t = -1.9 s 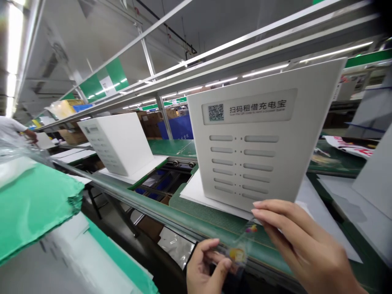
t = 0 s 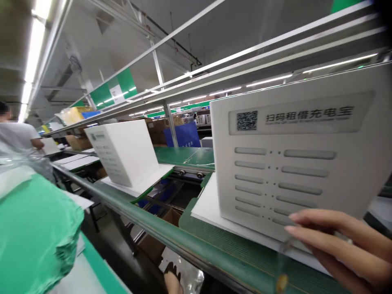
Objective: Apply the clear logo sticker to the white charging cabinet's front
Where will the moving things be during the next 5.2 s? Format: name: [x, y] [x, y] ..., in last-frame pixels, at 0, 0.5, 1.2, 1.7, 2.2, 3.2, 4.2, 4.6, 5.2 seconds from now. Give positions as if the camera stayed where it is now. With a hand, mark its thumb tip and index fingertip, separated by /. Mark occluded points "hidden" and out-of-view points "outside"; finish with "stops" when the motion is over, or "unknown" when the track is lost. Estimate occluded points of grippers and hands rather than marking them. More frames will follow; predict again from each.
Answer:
clear logo sticker: hidden [304, 272] outside outside [328, 267] [275, 246] [267, 224] stops

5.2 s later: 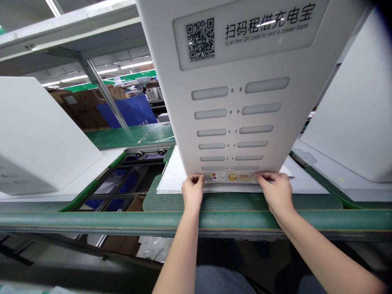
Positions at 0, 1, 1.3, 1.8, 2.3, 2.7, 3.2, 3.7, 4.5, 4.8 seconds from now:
small white squeegee pad: [287, 171] [287, 171] [287, 171] [287, 171] [287, 171] [287, 171] [287, 171] [275, 175] [256, 180] [246, 179]
left hand: [203, 176]/[203, 178] [203, 175]/[203, 178] [204, 175]/[203, 178] [203, 174]/[203, 178] [203, 175]/[198, 180] [195, 175]/[186, 176] [183, 173]/[187, 168] [186, 173]/[186, 168] stops
right hand: [257, 175]/[258, 175] [257, 175]/[258, 175] [258, 175]/[258, 175] [258, 175]/[258, 175] [248, 180]/[250, 184] [251, 180]/[246, 182] [212, 182]/[213, 182] unknown

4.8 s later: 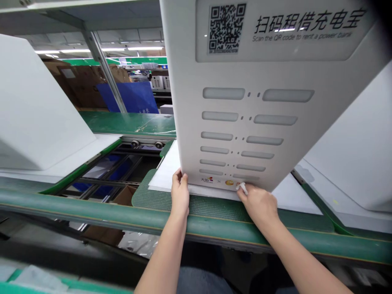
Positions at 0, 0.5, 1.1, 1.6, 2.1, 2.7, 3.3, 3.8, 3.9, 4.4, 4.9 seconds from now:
small white squeegee pad: [243, 188] [215, 184] [262, 196] [243, 189] [242, 206] [197, 187] [206, 184] [200, 183] [201, 184] [208, 185] [213, 186]
left hand: [184, 174]/[182, 168] [182, 176]/[181, 169] [185, 175]/[184, 168] [185, 175]/[182, 167] [250, 207]/[242, 193] [201, 184]/[199, 185] [213, 182]/[212, 182] [206, 181]/[204, 183] [209, 182]/[207, 183] [215, 185]/[214, 185] [216, 183]/[215, 184]
right hand: [241, 188]/[244, 193] [218, 185]/[220, 190] [262, 200]/[261, 197] [244, 189]/[247, 188] [247, 225]/[246, 205] [286, 234]/[275, 223] [292, 235]/[279, 231] [294, 237]/[280, 233] [292, 236]/[279, 233] [285, 236]/[273, 232] [287, 236]/[275, 233]

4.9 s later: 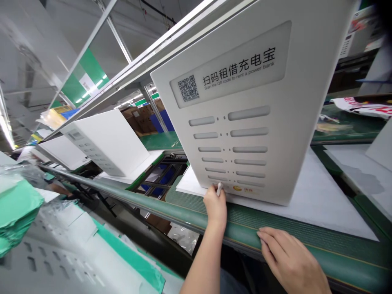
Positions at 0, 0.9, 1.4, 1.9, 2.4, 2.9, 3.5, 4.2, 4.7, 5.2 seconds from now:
small white squeegee pad: [219, 189] [230, 190] [227, 190] [251, 197] [202, 185] [181, 190] [196, 190] [200, 191] stops
left hand: [218, 187]/[219, 188] [232, 189]/[232, 191] [235, 190]/[234, 192] [254, 195]/[254, 196] [206, 184]/[205, 187] [184, 188]/[178, 187] [198, 190]/[200, 184] [200, 193]/[202, 181] stops
right hand: [269, 240]/[259, 235] [271, 241]/[261, 236] [276, 242]/[266, 238] [279, 243]/[269, 239] [278, 244]/[269, 240] [211, 201]/[208, 193] [207, 200]/[206, 192] [205, 198]/[205, 194] [213, 187]/[206, 180] [208, 184]/[206, 182]

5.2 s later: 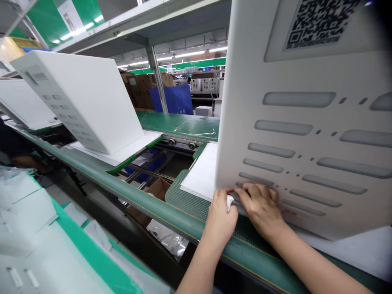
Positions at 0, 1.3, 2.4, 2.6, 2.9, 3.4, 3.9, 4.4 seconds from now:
clear transfer film strip: hidden [238, 201] [243, 200] [244, 201] [246, 201] [254, 202] [264, 206] [275, 211]
right hand: [244, 195]/[237, 191] [236, 192]/[235, 196] [243, 197]/[240, 202] [243, 198]/[242, 203] [245, 200]/[243, 206] [253, 203]/[250, 208] [264, 209]/[262, 215] [282, 222]/[281, 230]

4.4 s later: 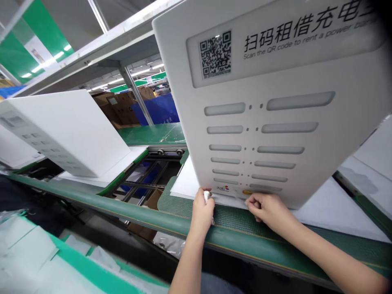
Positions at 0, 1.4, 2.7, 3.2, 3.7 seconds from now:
small white squeegee pad: [206, 197] [207, 198] outside outside outside
clear transfer film strip: [244, 197] [294, 217] outside hidden outside
left hand: [209, 201]/[210, 191] [212, 200]/[213, 191] outside unknown
right hand: [249, 204]/[250, 211] [327, 249]/[333, 255] unknown

